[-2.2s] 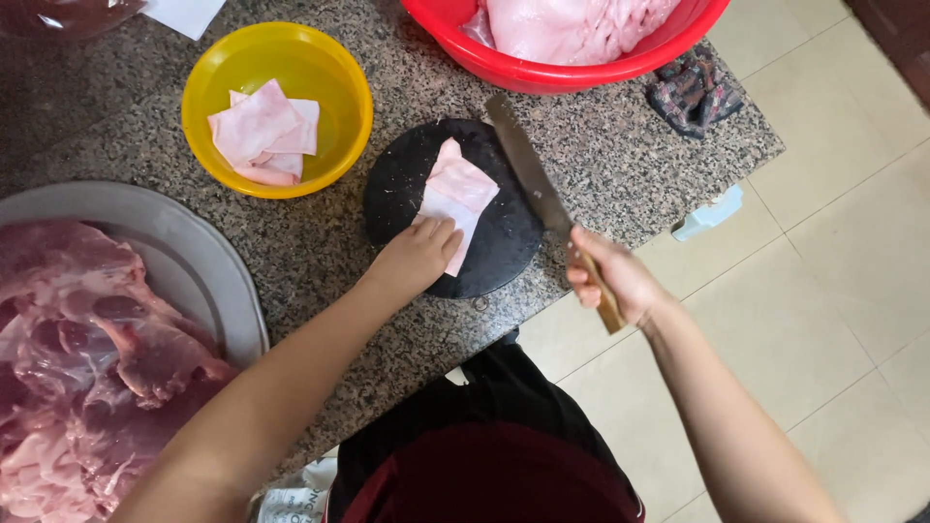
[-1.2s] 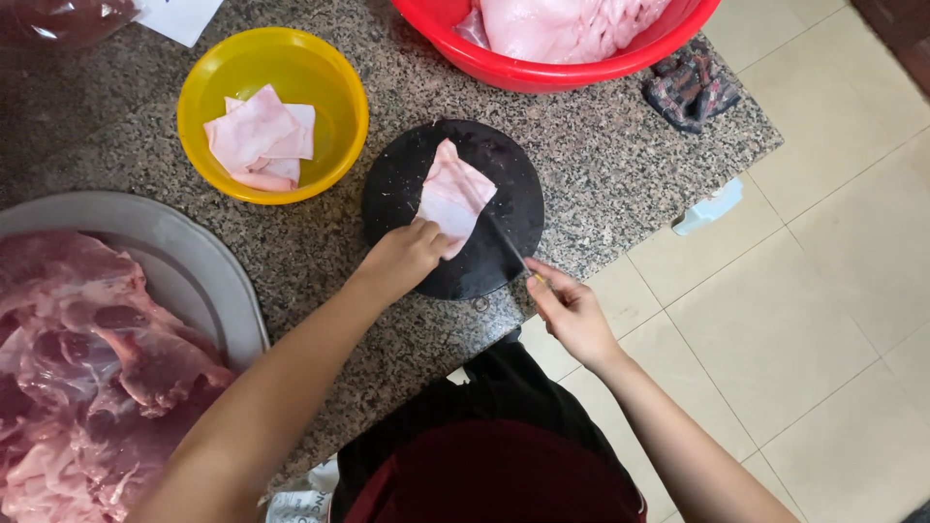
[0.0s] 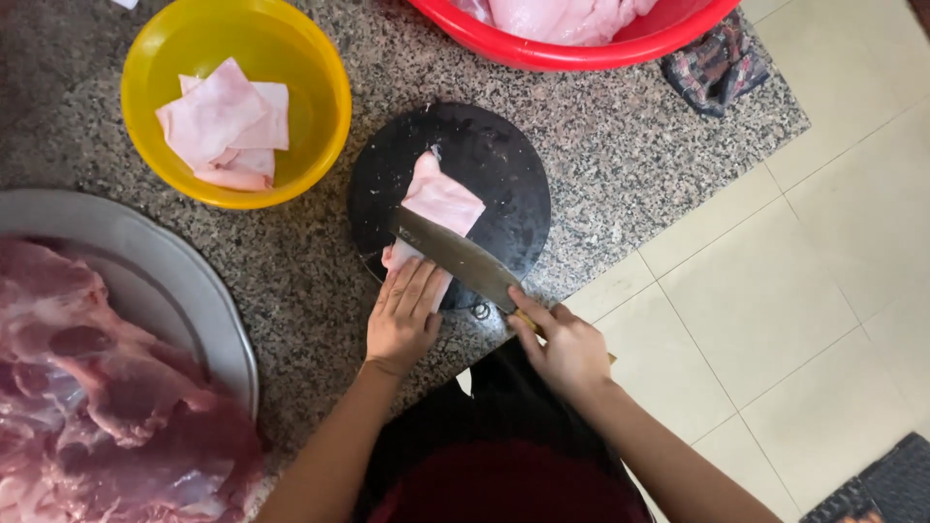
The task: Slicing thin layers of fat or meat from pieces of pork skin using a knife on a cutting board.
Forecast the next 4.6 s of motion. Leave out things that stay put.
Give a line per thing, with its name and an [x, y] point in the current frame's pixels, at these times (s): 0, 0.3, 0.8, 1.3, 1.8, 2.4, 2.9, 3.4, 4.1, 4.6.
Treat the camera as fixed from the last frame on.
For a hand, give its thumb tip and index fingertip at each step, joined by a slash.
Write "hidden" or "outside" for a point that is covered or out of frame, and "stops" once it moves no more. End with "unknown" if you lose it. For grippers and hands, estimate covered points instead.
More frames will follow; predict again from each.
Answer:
large kitchen knife with wooden handle: [484, 272] [432, 232] [492, 265] [452, 233] [500, 262] [473, 218] [477, 218] [456, 225] [449, 266] [475, 276]
rectangular piece of pork skin: [432, 232] [425, 231] [433, 234] [423, 234] [433, 236] [432, 222] [435, 210] [435, 230] [420, 261] [420, 262]
small pink slice of pork fat: [443, 198] [435, 189] [450, 193] [439, 184] [455, 190] [450, 175] [455, 178] [451, 184] [450, 226] [446, 217]
left hand: [429, 303]/[441, 268] [430, 295]/[440, 261] [418, 292]/[438, 260] [417, 287]/[439, 256] [413, 285]/[437, 256] [410, 291]/[438, 254] [447, 264]/[439, 228] [425, 245]/[406, 242] [443, 310]/[439, 279] [440, 303]/[438, 274]
right hand: [513, 323]/[514, 295] [471, 282]/[469, 250] [519, 316]/[520, 286] [476, 281]/[478, 249] [522, 310]/[526, 280] [498, 241]/[496, 231] [512, 237]/[501, 242] [497, 286]/[494, 250] [490, 323]/[488, 288] [509, 336]/[511, 302]

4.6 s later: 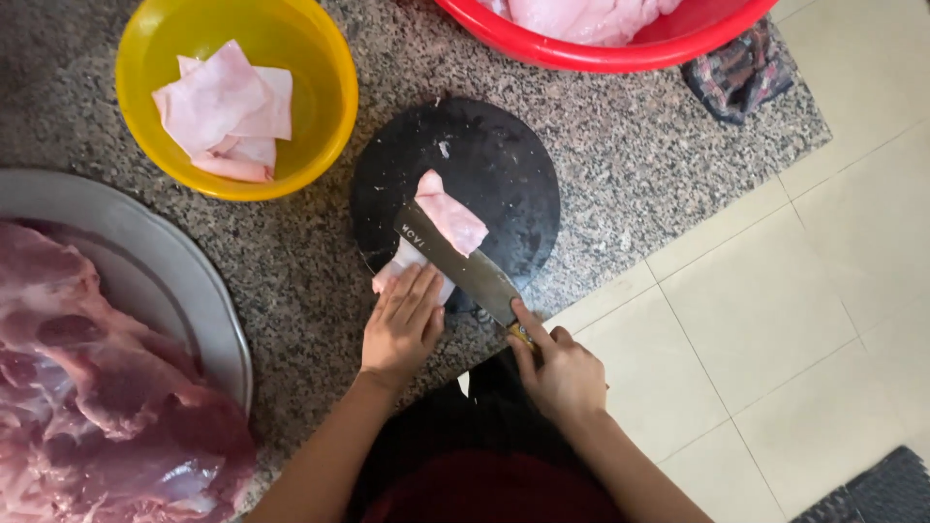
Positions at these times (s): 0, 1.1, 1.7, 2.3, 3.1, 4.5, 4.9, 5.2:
large kitchen knife with wooden handle: [480, 278] [489, 258] [487, 253] [495, 201] [614, 274] [537, 263] [523, 266] [571, 270]
rectangular piece of pork skin: [423, 261] [423, 251] [435, 255] stops
small pink slice of pork fat: [452, 216] [456, 206] [477, 221] [471, 150] [504, 151] outside hidden hidden
left hand: [442, 306]/[441, 275] [440, 301]/[440, 277] [441, 300]/[441, 274] [440, 302]/[443, 277] [505, 158]/[509, 109] outside [29, 505]/[33, 484] [416, 275]/[434, 254]
right hand: [511, 342]/[515, 306] [517, 317]/[520, 279] [519, 310]/[523, 274] [498, 255]/[500, 223] [631, 319]/[629, 345] [556, 298]/[555, 324] [542, 304]/[553, 329] [581, 310]/[583, 336]

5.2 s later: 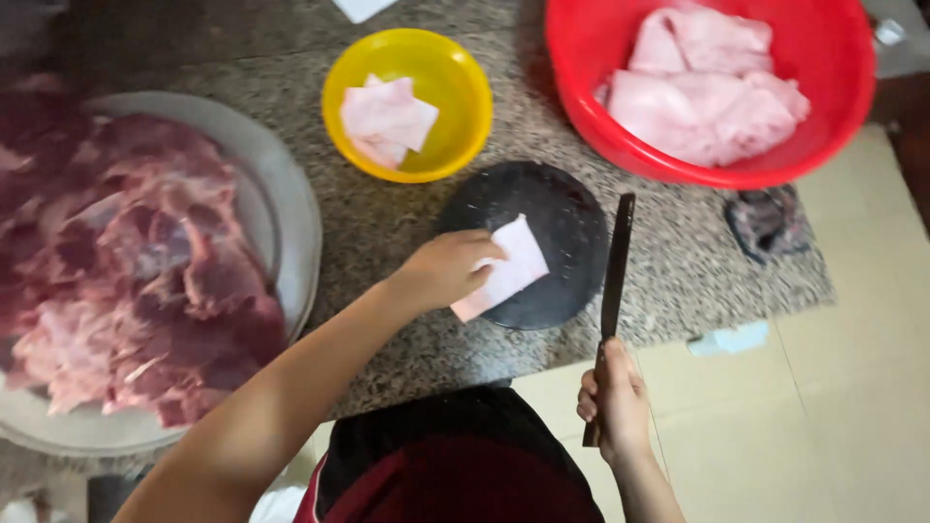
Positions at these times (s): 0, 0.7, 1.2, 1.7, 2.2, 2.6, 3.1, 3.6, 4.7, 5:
large kitchen knife with wooden handle: [610, 305] [661, 358] [648, 340] [529, 308] [539, 294] [538, 297] [510, 257] [536, 286] [538, 248] [519, 278]
rectangular piece of pork skin: [498, 269] [483, 285] [504, 251] [503, 251] [503, 248] [502, 251] [498, 253] [499, 258] [499, 253] [487, 273]
left hand: [484, 270]/[503, 259] [521, 281]/[512, 268] [497, 276]/[493, 278] [489, 308]/[499, 296] [504, 305]/[510, 277] [501, 306]/[511, 279] [502, 301]/[514, 276] [503, 298]/[517, 270] [497, 262]/[471, 266] [467, 280]/[457, 297]
right hand: [610, 341]/[605, 364] [651, 394]/[635, 403] [642, 371]/[632, 357] [548, 363]/[552, 337] [555, 350]/[559, 327] [563, 349]/[565, 327] [527, 309]/[532, 279] [553, 335]/[561, 313] [560, 269]/[553, 261] [536, 317]/[537, 301]

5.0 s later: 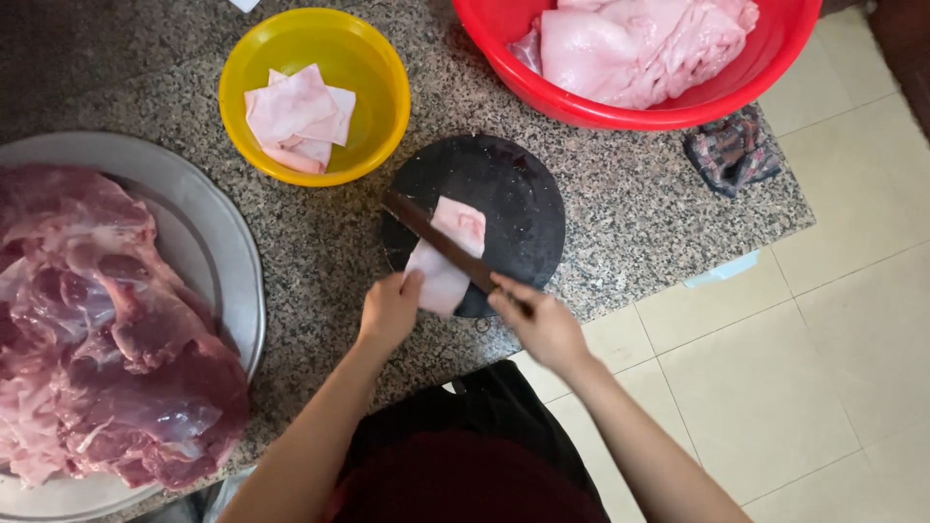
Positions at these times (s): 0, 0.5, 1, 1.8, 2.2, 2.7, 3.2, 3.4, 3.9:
large kitchen knife with wooden handle: [468, 266] [456, 281] [471, 280] [491, 284] [452, 242] [504, 284] [468, 233] [507, 237] [482, 270]
rectangular piece of pork skin: [446, 259] [441, 272] [434, 265] [437, 264] [435, 264] [439, 267] [441, 259] [448, 252] [460, 245]
left hand: [420, 273]/[417, 290] [444, 323]/[444, 291] [437, 308]/[446, 280] [438, 304]/[446, 276] [439, 304]/[446, 274] [438, 305]/[446, 276] [437, 305]/[446, 275] [438, 305]/[446, 276] [460, 266]/[462, 242]
right hand: [490, 305]/[493, 285] [482, 329]/[486, 298] [496, 334]/[501, 305] [509, 336]/[517, 307] [469, 286]/[477, 257] [520, 335]/[529, 306] [480, 273]/[487, 251] [529, 259]/[519, 274] [507, 323]/[511, 298]

